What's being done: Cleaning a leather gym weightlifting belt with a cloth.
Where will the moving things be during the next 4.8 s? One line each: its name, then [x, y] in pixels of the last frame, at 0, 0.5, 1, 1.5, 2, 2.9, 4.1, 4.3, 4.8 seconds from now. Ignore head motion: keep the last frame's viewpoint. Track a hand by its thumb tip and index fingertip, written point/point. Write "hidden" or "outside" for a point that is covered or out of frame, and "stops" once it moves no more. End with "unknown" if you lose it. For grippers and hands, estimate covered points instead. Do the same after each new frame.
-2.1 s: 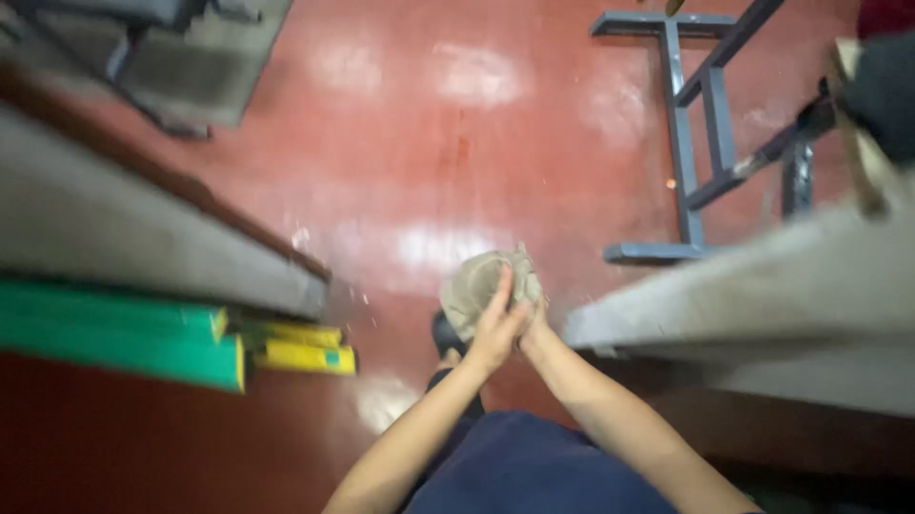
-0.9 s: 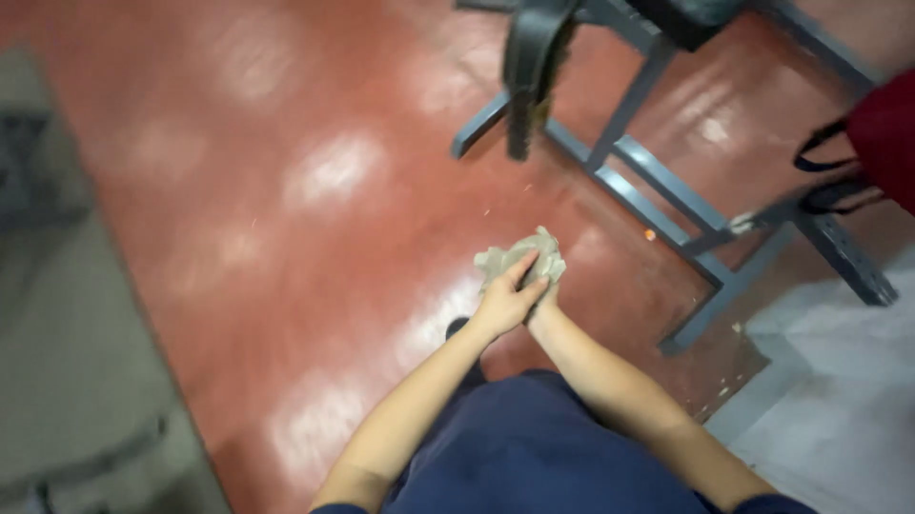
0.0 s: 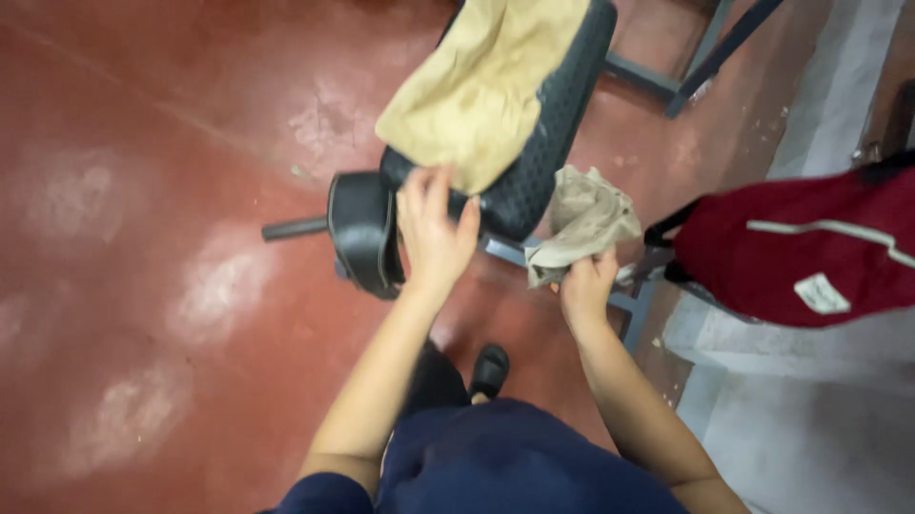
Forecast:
grey-beige cleaning cloth: [583, 223] [516, 234] [510, 227] [482, 155] [487, 137] [497, 103] stops
crumpled yellow paper bag: [479, 89] [510, 118] [493, 132] [435, 53] [481, 86] outside outside outside hidden
left hand: [474, 204]/[450, 165] [509, 93]/outside [529, 13]/outside outside outside outside outside outside [583, 189]/[593, 173]
right hand: [575, 238]/[576, 223] [513, 246]/[519, 224] [509, 225]/[515, 201] [481, 94]/[511, 50] [544, 2]/outside outside outside outside [586, 215]/[590, 190]

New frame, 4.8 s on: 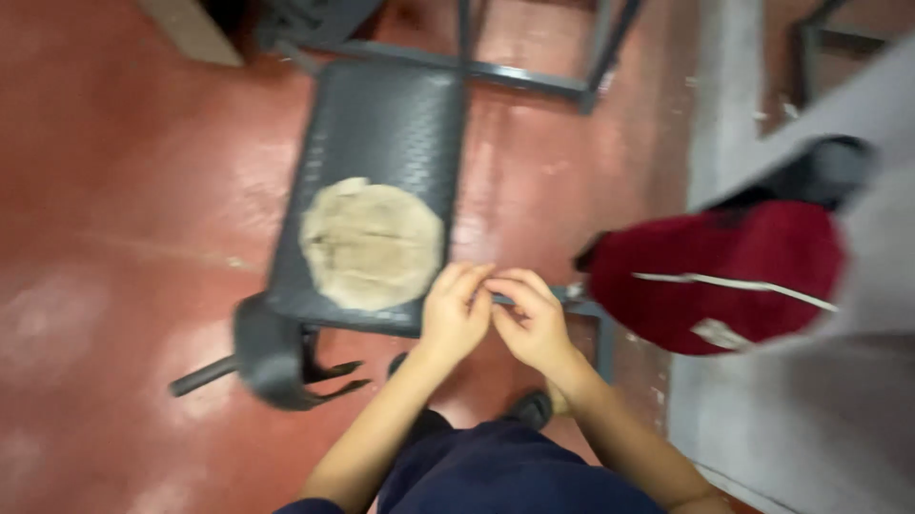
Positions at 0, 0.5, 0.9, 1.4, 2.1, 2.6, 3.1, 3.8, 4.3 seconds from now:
grey-beige cleaning cloth: [370, 244] [400, 246] [423, 151] [412, 240] [440, 162] [437, 142] [391, 303] [392, 139] [363, 173]
left hand: [484, 285]/[489, 267] [382, 268]/[376, 227] [420, 155]/[416, 122] [400, 276]/[395, 238] [443, 169]/[435, 138] [432, 167]/[419, 140] [375, 358]/[361, 318] [385, 114]/[359, 94] [363, 203]/[330, 174]
right hand: [496, 308]/[490, 284] [385, 264]/[386, 226] [416, 153]/[415, 120] [413, 281]/[412, 242] [444, 168]/[442, 136] [432, 165]/[431, 132] [382, 358]/[380, 312] [355, 143]/[360, 98] [338, 217]/[330, 167]

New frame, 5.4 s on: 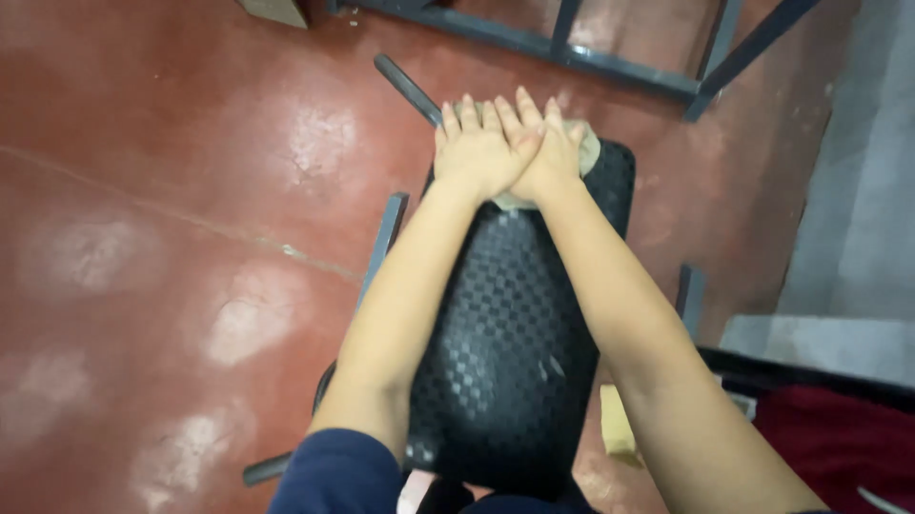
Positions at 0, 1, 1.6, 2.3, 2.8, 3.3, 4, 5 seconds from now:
grey-beige cleaning cloth: [526, 161] [544, 340] [597, 160] [461, 175] [418, 361] [559, 333] [589, 152] [476, 337]
left hand: [539, 133]/[489, 96] [569, 434]/[537, 335] [654, 143]/[618, 112] [446, 199]/[408, 168] [418, 415]/[375, 362] [587, 415]/[553, 334] [605, 188]/[563, 144] [483, 348]/[473, 291]
right hand: [482, 160]/[494, 100] [516, 376]/[549, 335] [579, 170]/[615, 117] [424, 216]/[408, 166] [386, 397]/[378, 345] [543, 359]/[563, 324] [558, 182]/[581, 130] [468, 349]/[485, 294]

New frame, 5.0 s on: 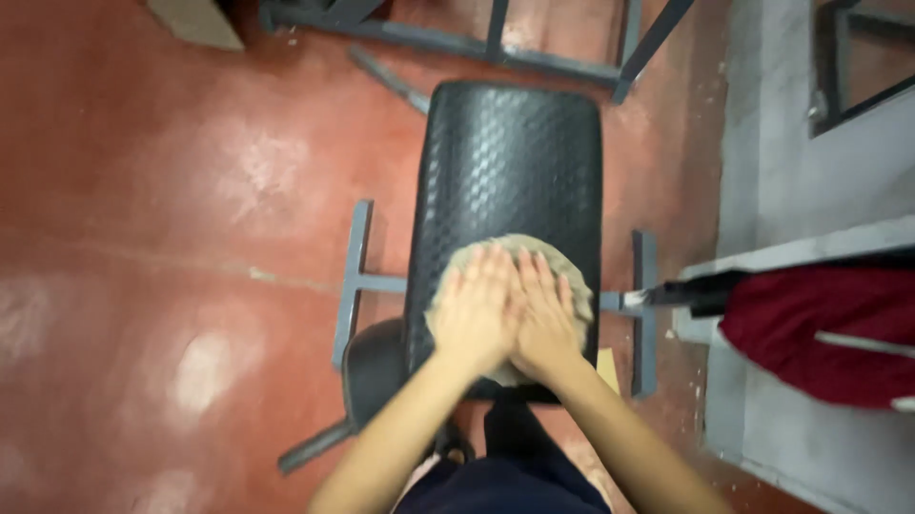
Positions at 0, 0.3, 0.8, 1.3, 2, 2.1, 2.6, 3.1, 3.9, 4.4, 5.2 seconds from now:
grey-beige cleaning cloth: [510, 297] [503, 195] [500, 158] [487, 274] [537, 350] [544, 337] [555, 175] [526, 149] [468, 294] [519, 367] [463, 319]
left hand: [521, 303]/[504, 256] [508, 172]/[489, 140] [498, 142]/[471, 121] [481, 287]/[451, 247] [581, 402]/[552, 332] [592, 372]/[567, 313] [602, 169]/[575, 138] [530, 115]/[512, 111] [451, 310]/[428, 268] [527, 429]/[519, 357] [436, 332]/[422, 300]
right hand: [503, 311]/[511, 261] [487, 197]/[494, 147] [485, 158]/[482, 122] [464, 296]/[464, 251] [537, 393]/[579, 354] [533, 385]/[595, 334] [565, 188]/[589, 147] [524, 127]/[535, 103] [446, 318]/[450, 274] [517, 405]/[541, 369] [424, 359]/[417, 297]

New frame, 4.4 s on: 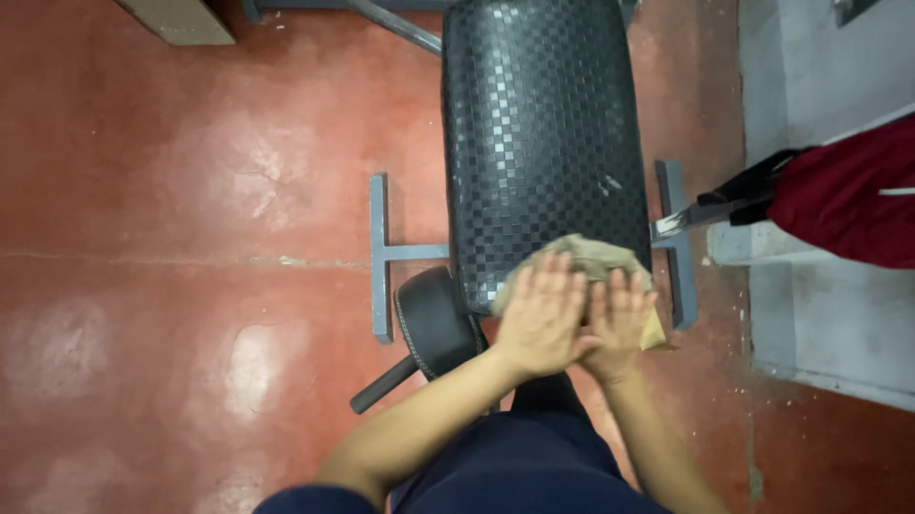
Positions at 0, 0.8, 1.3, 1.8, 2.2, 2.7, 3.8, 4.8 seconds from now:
grey-beige cleaning cloth: [576, 280] [513, 241] [504, 112] [519, 79] [566, 65] [605, 79] [569, 252] [562, 232]
left hand: [594, 337]/[575, 268] [487, 259]/[466, 234] [465, 93]/[475, 102] [516, 3]/[487, 41] outside/[553, 25] [665, 81]/[639, 47] [553, 297]/[544, 249] [427, 318]/[413, 297]
right hand: [579, 318]/[598, 278] [481, 284]/[465, 223] [477, 136]/[455, 99] [499, 53]/[502, 53] [554, 34]/[563, 36] [594, 110]/[633, 65] [549, 283]/[558, 238] [603, 236]/[571, 211]

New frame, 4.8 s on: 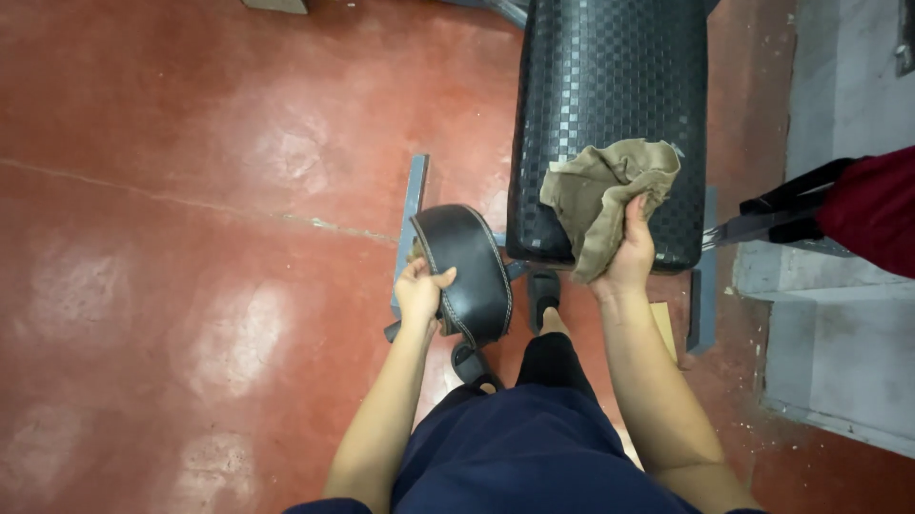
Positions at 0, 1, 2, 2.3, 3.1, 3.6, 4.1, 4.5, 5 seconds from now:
grey-beige cleaning cloth: [606, 194] [601, 201] [855, 27] [703, 103] [615, 17] [594, 51] [600, 145] [622, 58] [623, 64]
black leather weightlifting belt: [466, 271] [458, 279] outside [652, 69] [621, 115] [619, 126] [658, 64] [656, 97] [664, 100]
left hand: [455, 273]/[442, 253] [461, 277]/[407, 221] [606, 183]/[591, 161] [593, 191]/[554, 161] [587, 236]/[548, 201] [585, 239]/[549, 202] [642, 178]/[600, 118] [653, 203]/[606, 140] [639, 182]/[595, 126]
right hand: [648, 200]/[617, 176] [627, 210]/[602, 199] [703, 138]/[760, 32] [672, 118]/[686, 98] outside [570, 59]/[602, 10] [577, 155]/[601, 115] [618, 35]/[641, 6] [609, 69]/[631, 23]

